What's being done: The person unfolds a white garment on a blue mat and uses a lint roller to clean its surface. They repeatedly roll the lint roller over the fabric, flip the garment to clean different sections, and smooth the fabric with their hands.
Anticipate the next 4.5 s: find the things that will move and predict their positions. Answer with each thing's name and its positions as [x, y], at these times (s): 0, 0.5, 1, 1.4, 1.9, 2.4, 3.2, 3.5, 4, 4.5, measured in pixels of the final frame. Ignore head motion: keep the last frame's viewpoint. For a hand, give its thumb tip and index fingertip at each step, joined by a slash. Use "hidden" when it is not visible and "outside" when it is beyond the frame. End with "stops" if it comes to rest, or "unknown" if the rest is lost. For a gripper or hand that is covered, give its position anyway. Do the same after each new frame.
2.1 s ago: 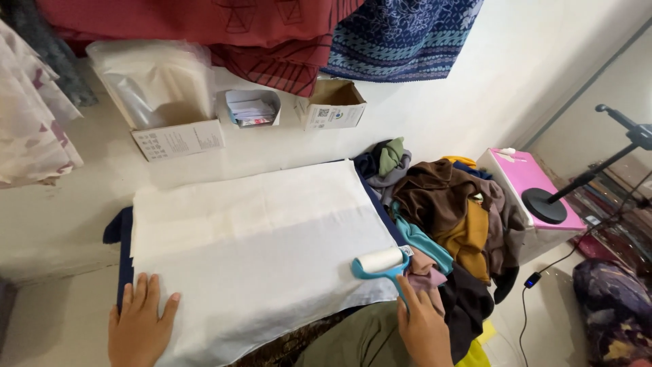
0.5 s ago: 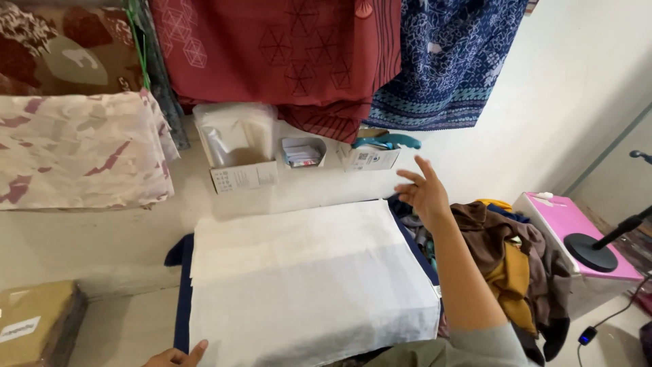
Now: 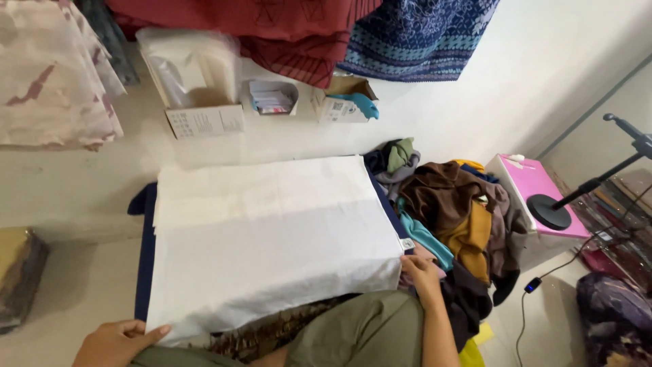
blue lint roller: [357, 102] [357, 102] [357, 102] [357, 102] [357, 102] [357, 102] [260, 252] [209, 257] [395, 235] [219, 287]
white garment: [270, 240] [269, 239] [262, 180] [261, 207] [268, 227] stops
left hand: [168, 327]/[144, 356] [130, 317]/[140, 313] [97, 161]/[102, 166] [121, 243]/[119, 247] [147, 280]/[138, 294] [191, 257]/[181, 237] [180, 257]/[178, 239] [173, 257]/[175, 240] [179, 261]/[179, 242] [183, 266]/[181, 247]
right hand: [405, 259]/[402, 260] [409, 256]/[403, 256] [407, 134]/[404, 138] [391, 198]/[391, 201] [384, 231]/[393, 230] [360, 104]/[379, 96] [282, 258]/[283, 249] [244, 253]/[245, 252] [417, 231]/[419, 233] [261, 273]/[259, 272]

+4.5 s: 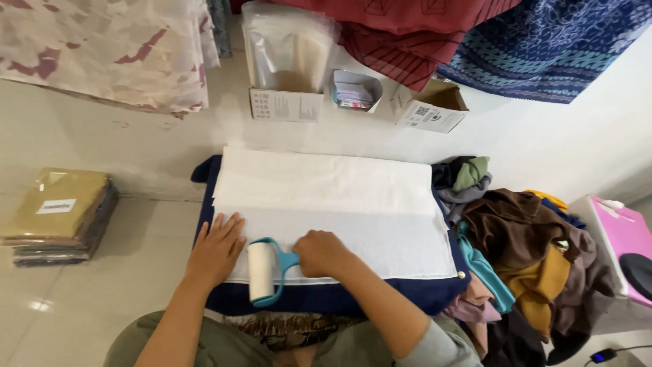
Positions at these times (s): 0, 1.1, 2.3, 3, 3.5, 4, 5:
blue lint roller: [273, 267] [484, 193] [463, 106] stops
white garment: [331, 214] [331, 214] [333, 207] [332, 223] [327, 225] [332, 228] [328, 235]
left hand: [245, 240]/[245, 220] [257, 253]/[255, 238] [238, 238]/[231, 234] [213, 227]/[214, 225] [225, 212]/[224, 209] [200, 217]/[197, 209] [197, 228]/[200, 228]
right hand: [316, 263]/[313, 262] [490, 224]/[491, 216] [413, 264]/[404, 245] [474, 247]/[474, 242] [435, 231]/[440, 227] [493, 247]/[495, 244] [482, 269]/[479, 261]

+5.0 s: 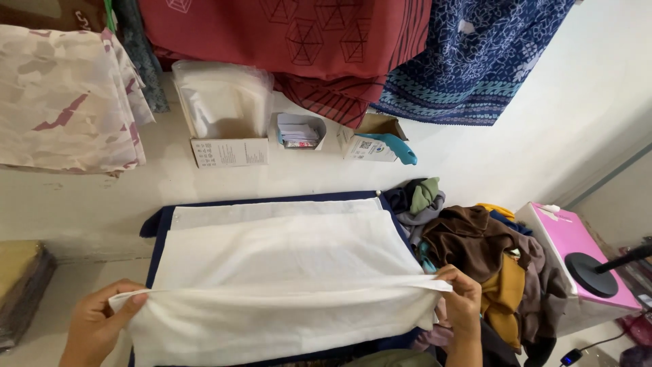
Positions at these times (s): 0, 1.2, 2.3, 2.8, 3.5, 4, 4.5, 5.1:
white garment: [287, 280] [283, 271] [280, 271] [288, 286] outside outside [357, 363] [292, 262]
left hand: [143, 297]/[148, 296] [179, 224]/[172, 227] [170, 225]/[168, 222] [138, 277]/[132, 258] outside unknown
right hand: [440, 290]/[435, 283] [376, 215]/[382, 214] [381, 212]/[382, 211] [409, 251]/[409, 237] [592, 276]/[590, 265] outside [626, 187]/[624, 168] [405, 210]/[406, 198]

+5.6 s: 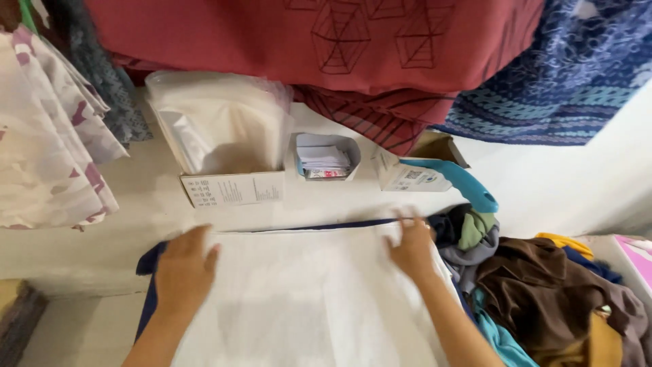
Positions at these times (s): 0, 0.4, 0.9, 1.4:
left hand: [215, 249]/[204, 227] [241, 274]/[232, 247] [221, 325]/[212, 291] [204, 329]/[194, 301]
right hand: [388, 243]/[396, 215] [402, 250]/[406, 228] [439, 314]/[437, 281] [494, 176]/[507, 173]

